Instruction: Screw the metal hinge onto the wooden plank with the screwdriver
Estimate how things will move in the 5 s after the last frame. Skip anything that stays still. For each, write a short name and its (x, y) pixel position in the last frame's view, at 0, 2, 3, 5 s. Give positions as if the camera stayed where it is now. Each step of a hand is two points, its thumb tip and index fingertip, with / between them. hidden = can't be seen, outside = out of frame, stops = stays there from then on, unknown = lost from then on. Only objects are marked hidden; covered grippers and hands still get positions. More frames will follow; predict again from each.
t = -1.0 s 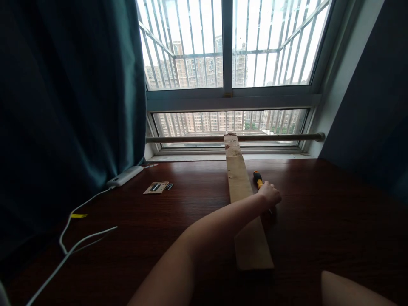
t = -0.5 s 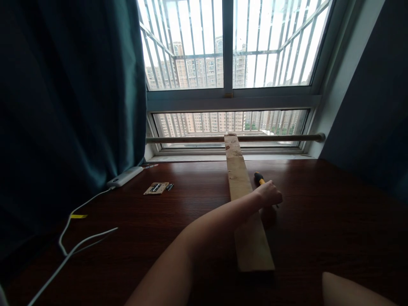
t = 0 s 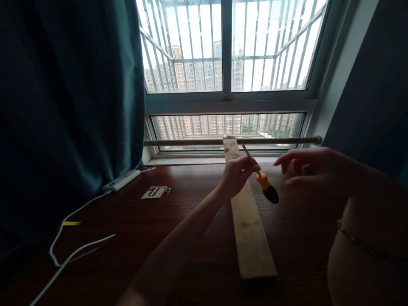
yellow and black screwdriver: (262, 178) (173, 190) (175, 188) (171, 193)
left hand: (261, 166)/(259, 167) (173, 193)/(173, 191) (180, 194)/(175, 191) unknown
right hand: (277, 172)/(275, 166) (242, 170)/(245, 176) (242, 171)/(242, 175) (133, 247)/(139, 242)

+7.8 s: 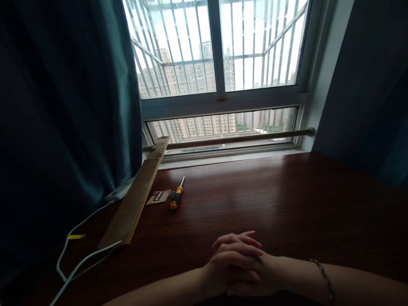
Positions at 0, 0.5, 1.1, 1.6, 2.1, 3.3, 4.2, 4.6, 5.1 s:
left hand: (251, 280)/(263, 264) (255, 289)/(263, 269) (255, 299)/(259, 251) (253, 281)/(266, 262) (254, 282)/(261, 262) (257, 284)/(266, 262) stops
right hand: (232, 301)/(213, 264) outside/(212, 268) outside/(210, 267) outside/(212, 269) outside/(213, 269) outside/(213, 269) stops

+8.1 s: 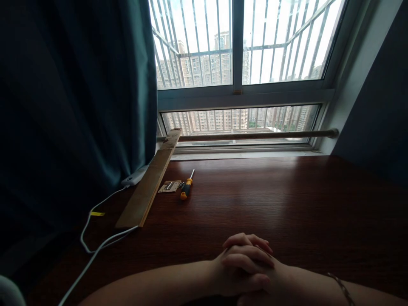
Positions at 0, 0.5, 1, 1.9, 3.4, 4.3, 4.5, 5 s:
yellow and black screwdriver: (187, 186) (187, 186) (187, 186) (188, 183) (322, 183) (323, 193) (321, 193) (324, 198)
left hand: (269, 290)/(278, 268) (269, 289)/(277, 268) (266, 281)/(270, 235) (192, 188)/(183, 188) (235, 220)/(234, 216) (234, 222)/(231, 220) (229, 212)/(227, 211) (184, 184)/(182, 182)
right hand: outside/(223, 263) outside/(223, 264) (242, 293)/(223, 251) (195, 182)/(190, 189) (314, 182)/(317, 180) (315, 194)/(319, 191) (311, 194)/(319, 192) (234, 201)/(230, 195)

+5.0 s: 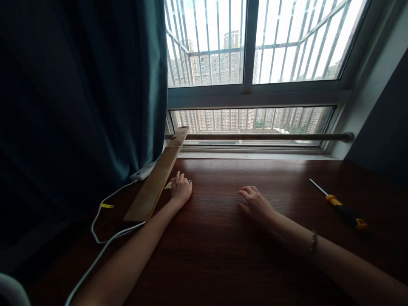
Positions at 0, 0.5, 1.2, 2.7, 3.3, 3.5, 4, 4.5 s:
small bunch of dark screws: (189, 181) (192, 181) (198, 185) (212, 188) (217, 190) (219, 190) (220, 191) (227, 192)
dark screw: hidden hidden hidden hidden hidden hidden (223, 190) (298, 190)
left hand: (191, 182)/(188, 180) (192, 184)/(192, 183) (197, 187)/(194, 188) (212, 191)/(211, 193) (220, 191)/(217, 192) (222, 194)/(219, 193) (224, 194)/(222, 193) (227, 195)/(224, 194)
right hand: (241, 202)/(236, 195) (222, 199)/(219, 194) (222, 198)/(218, 194) (211, 212)/(205, 211) (220, 197)/(222, 194) (221, 194)/(227, 188) (222, 191)/(224, 190) (299, 193)/(296, 191)

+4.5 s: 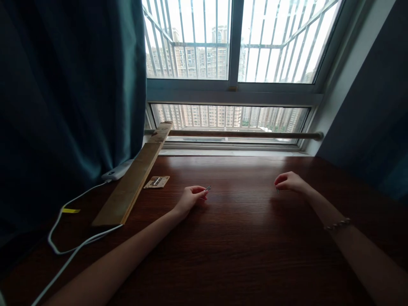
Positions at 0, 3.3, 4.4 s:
small bunch of dark screws: (208, 189) (231, 208) (286, 189)
dark screw: (276, 184) (291, 195) hidden
left hand: (209, 192)/(207, 191) (230, 210)/(231, 212) (229, 209)/(230, 206)
right hand: (276, 187)/(274, 185) (230, 214)/(236, 210) (285, 191)/(285, 191)

